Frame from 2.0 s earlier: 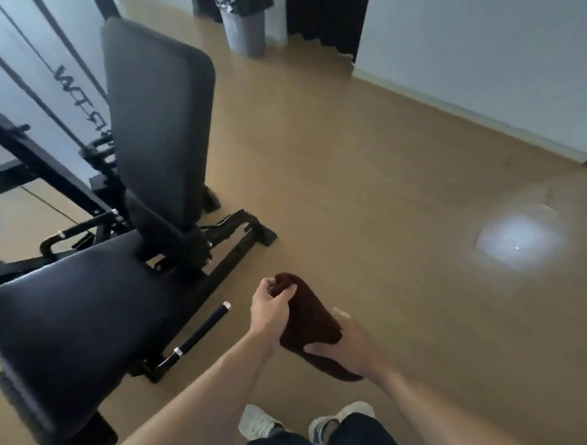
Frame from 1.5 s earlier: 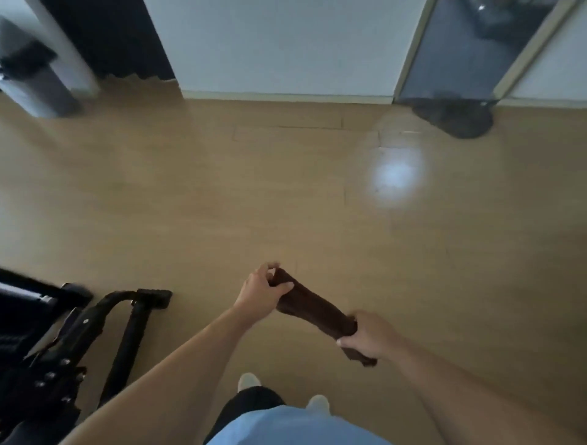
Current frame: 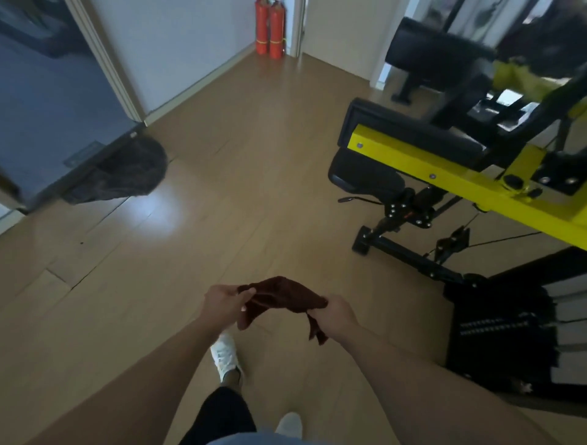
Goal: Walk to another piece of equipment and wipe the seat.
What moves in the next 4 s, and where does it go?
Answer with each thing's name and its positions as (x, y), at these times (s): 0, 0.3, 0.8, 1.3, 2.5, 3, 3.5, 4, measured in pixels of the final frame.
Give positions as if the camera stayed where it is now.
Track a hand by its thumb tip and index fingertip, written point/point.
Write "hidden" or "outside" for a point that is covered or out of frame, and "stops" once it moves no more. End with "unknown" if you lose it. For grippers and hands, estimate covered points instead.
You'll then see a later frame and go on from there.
brown towel: (283, 294) (279, 221) (294, 123) (342, 99) (371, 156) (388, 171) (378, 157) (353, 154)
left hand: (252, 291)/(248, 304) (260, 214)/(258, 223) (286, 111)/(287, 115) (335, 87)/(335, 87) (367, 151)/(378, 154) (388, 163)/(387, 170) (373, 147)/(380, 152) (347, 148)/(354, 155)
right hand: (308, 309)/(309, 313) (287, 233)/(290, 236) (300, 133)/(302, 136) (346, 116)/(346, 117) (370, 155)/(381, 164) (390, 166)/(399, 172) (378, 153)/(388, 158) (350, 154)/(358, 159)

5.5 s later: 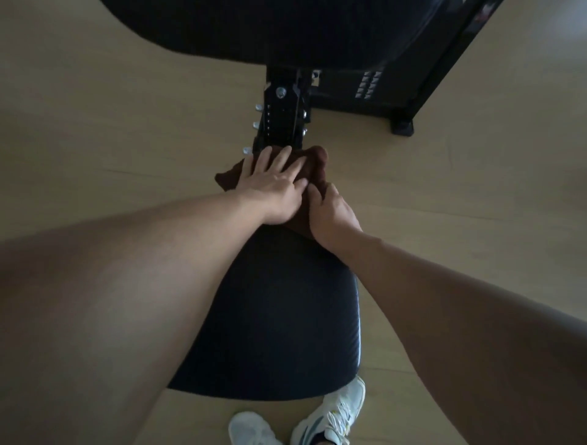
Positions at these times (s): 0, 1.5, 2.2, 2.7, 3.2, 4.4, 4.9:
brown towel: (303, 179) (185, 308) (268, 179) (271, 174) (270, 195) (286, 183) (295, 169)
left hand: (304, 178)/(302, 153) (166, 348)/(168, 307) (277, 193)/(259, 160) (274, 183)/(272, 150) (266, 206)/(272, 167) (279, 187)/(281, 157) (291, 157)/(284, 159)
right hand: (313, 183)/(313, 196) (180, 329)/(181, 286) (285, 180)/(280, 151) (279, 185)/(280, 151) (278, 201)/(281, 165) (294, 186)/(307, 178) (304, 158)/(306, 169)

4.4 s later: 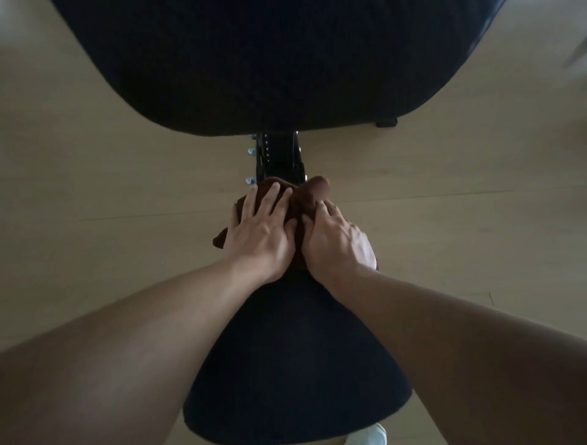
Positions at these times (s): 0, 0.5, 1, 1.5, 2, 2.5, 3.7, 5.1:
brown towel: (299, 209) (303, 192) (399, 320) (321, 387) (233, 306) (274, 211) (316, 357) (390, 353)
left hand: (293, 215)/(288, 184) (297, 182)/(289, 184) (400, 287)/(387, 287) (300, 436)/(309, 384) (224, 315)/(222, 273) (269, 210)/(266, 198) (310, 393)/(313, 365) (400, 362)/(386, 313)
right hand: (309, 212)/(317, 199) (311, 181)/(312, 189) (398, 304)/(389, 344) (335, 408)/(330, 364) (233, 300)/(228, 259) (278, 198)/(272, 187) (345, 369)/(330, 327) (418, 365)/(397, 324)

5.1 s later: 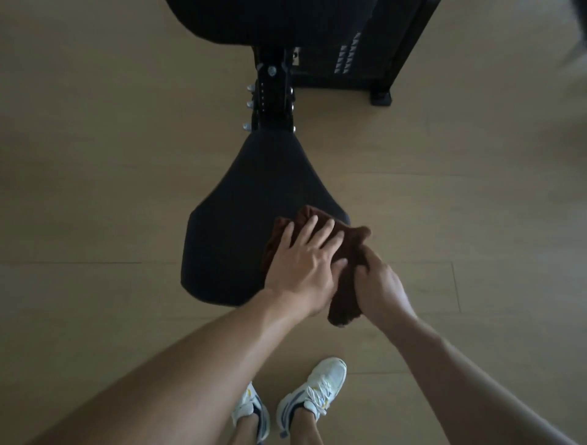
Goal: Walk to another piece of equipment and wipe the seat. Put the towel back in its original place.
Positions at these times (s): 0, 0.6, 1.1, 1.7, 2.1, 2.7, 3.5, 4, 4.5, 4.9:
brown towel: (341, 257) (229, 292) (214, 392) (427, 422) outside outside outside outside outside outside
left hand: (345, 256)/(342, 228) (212, 303)/(213, 274) (180, 398)/(185, 390) (379, 394)/(345, 396) outside outside outside outside outside outside
right hand: (361, 267)/(351, 241) (250, 307)/(234, 282) (245, 438)/(227, 357) outside/(504, 414) outside outside outside outside outside outside

